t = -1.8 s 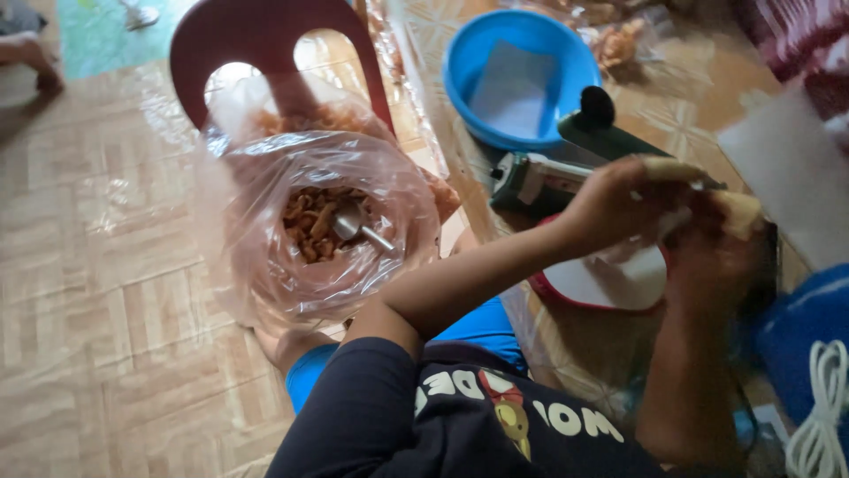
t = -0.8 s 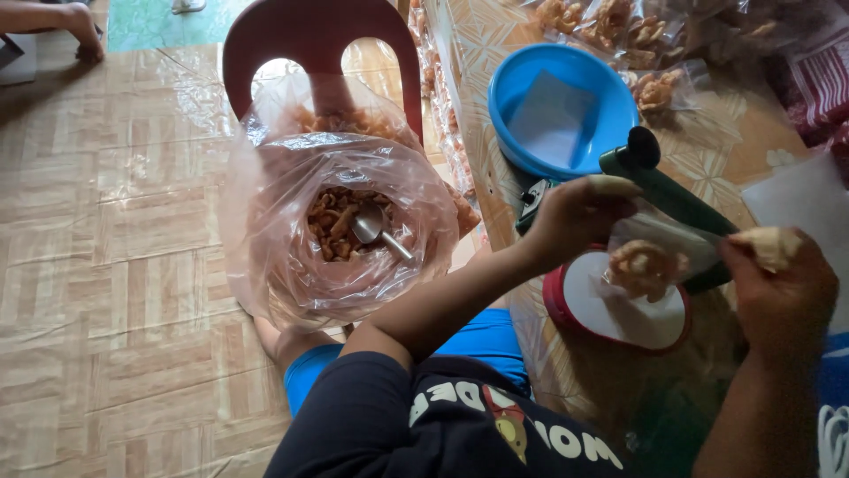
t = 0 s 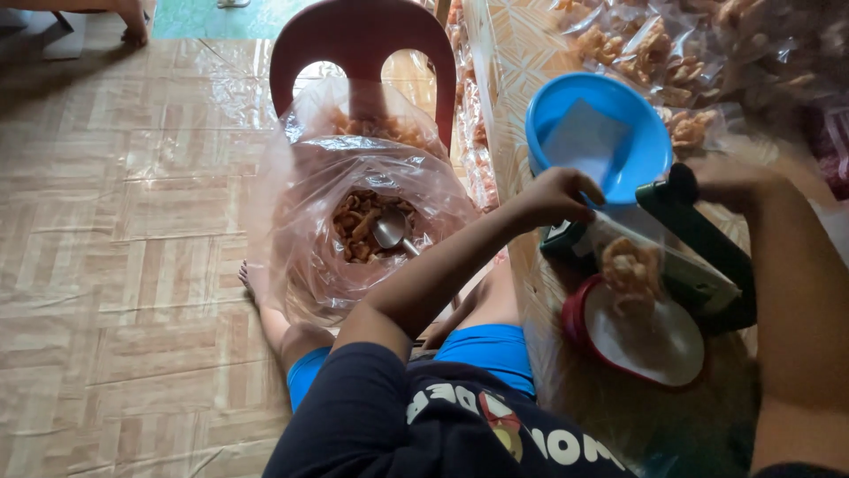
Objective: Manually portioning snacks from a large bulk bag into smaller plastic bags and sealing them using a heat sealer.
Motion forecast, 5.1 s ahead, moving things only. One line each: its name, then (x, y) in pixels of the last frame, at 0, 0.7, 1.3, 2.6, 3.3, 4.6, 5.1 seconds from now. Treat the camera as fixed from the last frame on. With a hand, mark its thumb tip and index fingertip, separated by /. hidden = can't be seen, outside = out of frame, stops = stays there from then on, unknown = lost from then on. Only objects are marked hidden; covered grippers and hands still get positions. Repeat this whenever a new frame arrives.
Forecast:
small clear snack bag: (630, 266) (677, 276) (678, 266) (673, 248) (667, 277) (751, 293) hidden
green heat sealer: (663, 259) (660, 243) (650, 245) (650, 258) stops
left hand: (590, 217)/(602, 205) (658, 199)/(657, 194) (733, 180)/(686, 179) (738, 155)/(684, 179) (726, 166)/(738, 126) (695, 327)/(715, 240) (574, 199)/(574, 162)
right hand: (664, 191)/(660, 196) (711, 227)/(700, 222) (703, 214)/(703, 225) (689, 200)/(697, 223) (752, 200)/(771, 218) (800, 323)/(797, 264) unknown

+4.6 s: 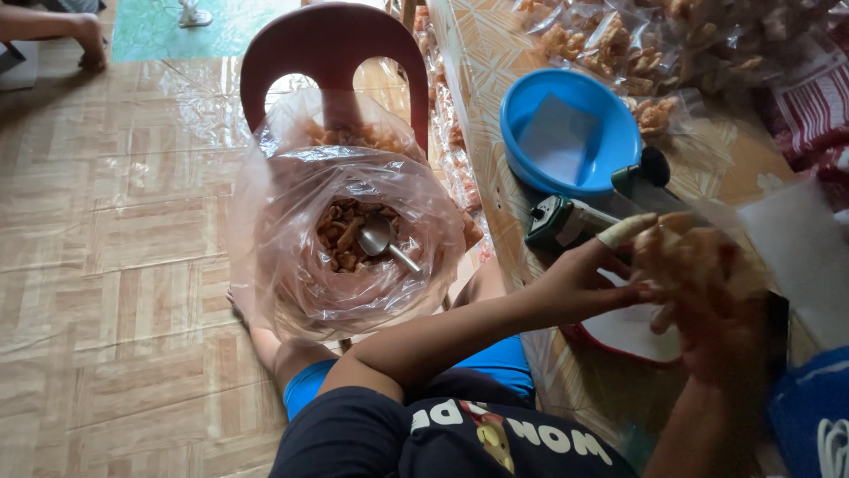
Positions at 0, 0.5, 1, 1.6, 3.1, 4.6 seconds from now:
metal scoop: (378, 239) (378, 239) (378, 239) (378, 239) (363, 227) (329, 189)
left hand: (639, 299)/(649, 218) (517, 193)/(514, 159) (559, 178)/(564, 158) (545, 191)/(542, 189) (267, 249)/(265, 237) (271, 251)/(284, 244)

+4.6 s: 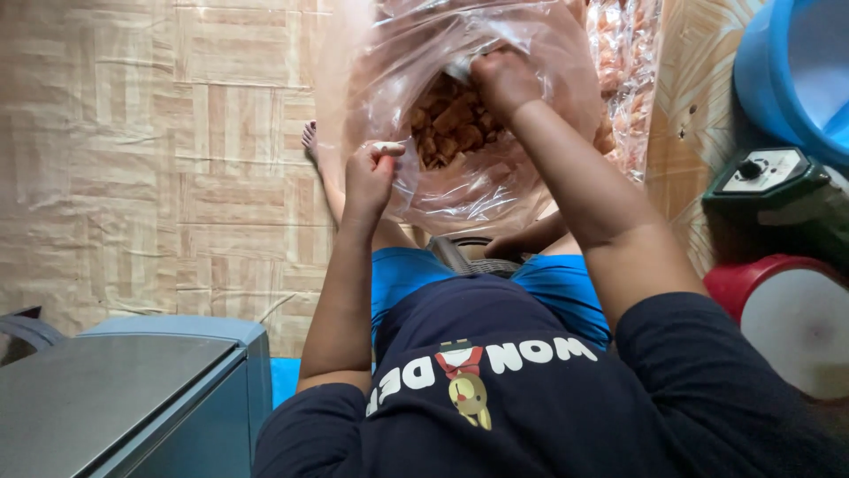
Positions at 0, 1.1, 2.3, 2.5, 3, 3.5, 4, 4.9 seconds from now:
small clear snack bag: (402, 173) (396, 164) (478, 131) (478, 137) (479, 134) (471, 131) (489, 136) (422, 136)
metal scoop: (462, 69) (458, 141) (538, 126) (535, 119) (534, 121) (536, 138) (504, 180) (504, 180)
left hand: (388, 161)/(403, 153) (393, 164)/(391, 122) (476, 113)/(491, 88) (479, 122)/(489, 86) (475, 115)/(481, 97) (444, 111)/(466, 83) (464, 86)/(495, 74) (393, 160)/(398, 122)
right hand: (491, 75)/(487, 83) (472, 159)/(474, 144) (572, 150)/(580, 140) (565, 136)/(574, 125) (563, 135)/(574, 128) (553, 164)/(558, 161) (512, 139)/(526, 75) (472, 129)/(465, 102)

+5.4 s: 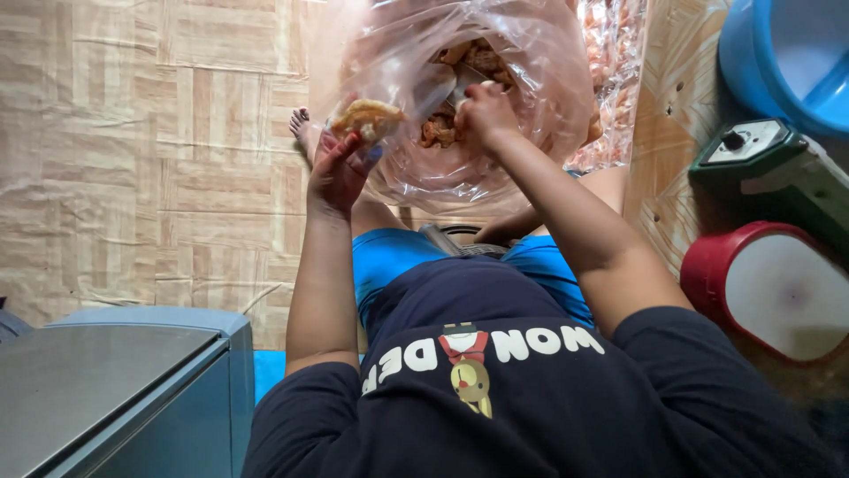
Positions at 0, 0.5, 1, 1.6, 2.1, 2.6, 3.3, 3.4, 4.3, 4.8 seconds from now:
small clear snack bag: (382, 114) (429, 117) (447, 123) (458, 141) (472, 136) (537, 180) outside outside outside outside
orange fried snack piece: hidden (557, 73) (560, 108) (561, 130) (507, 151) (563, 192) outside outside hidden hidden
left hand: (354, 140)/(352, 97) (394, 142)/(390, 102) (415, 146)/(412, 104) (424, 153)/(424, 112) (460, 146)/(449, 108) (509, 196)/(526, 149) (749, 348)/outside (819, 355)/outside outside outside
right hand: (465, 127)/(464, 121) (576, 87)/(578, 45) (576, 122)/(574, 81) (566, 142)/(560, 105) (525, 145)/(531, 134) (585, 191)/(606, 177) outside outside outside outside

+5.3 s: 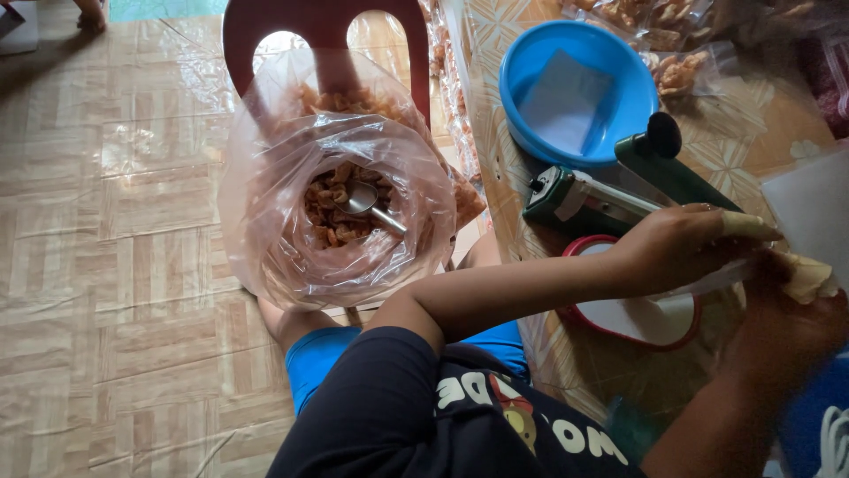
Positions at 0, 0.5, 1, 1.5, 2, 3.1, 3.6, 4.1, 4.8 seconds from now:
small clear snack bag: (723, 275) (661, 256) (587, 217) (649, 243) (640, 251) (633, 244) (633, 243) (638, 245) (628, 273)
green heat sealer: (630, 203) (630, 203) (630, 203) (630, 203) (644, 211) (641, 179) (642, 180) (656, 234) (656, 234)
left hand: (744, 262)/(769, 235) (631, 216)/(646, 195) (516, 181)/(518, 160) (619, 174)/(646, 157) (641, 157)/(653, 164) (709, 104)/(666, 135) (715, 104)/(667, 140) (762, 100)/(773, 76) (612, 272)/(608, 242)
right hand: (769, 246)/(780, 249) (750, 232)/(776, 227) (604, 151)/(596, 141) (724, 176)/(715, 175) (701, 186)/(691, 174) (680, 169)/(679, 181) (682, 165)/(681, 173) (705, 165)/(704, 174) (655, 277)/(671, 280)

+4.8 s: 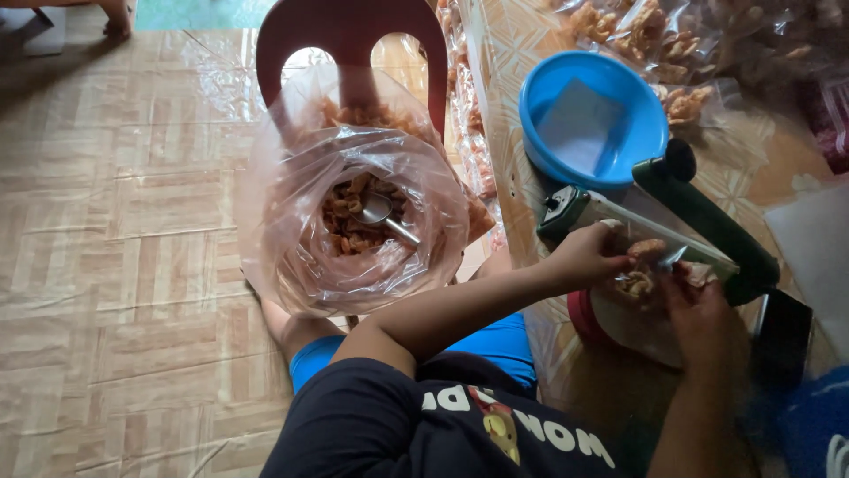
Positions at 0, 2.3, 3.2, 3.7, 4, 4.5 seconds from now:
small clear empty bag: hidden hidden hidden (588, 114) (408, 167) (286, 231)
left hand: (630, 265)/(625, 240) (586, 179)/(595, 156) (588, 169)/(590, 174) (568, 93)/(575, 77) (411, 150)/(405, 129) (270, 234)/(260, 231)
right hand: (668, 274)/(681, 279) outside/(847, 211) (762, 280)/(770, 265) (603, 294)/(606, 271) (455, 248)/(457, 245) (398, 215)/(402, 213)

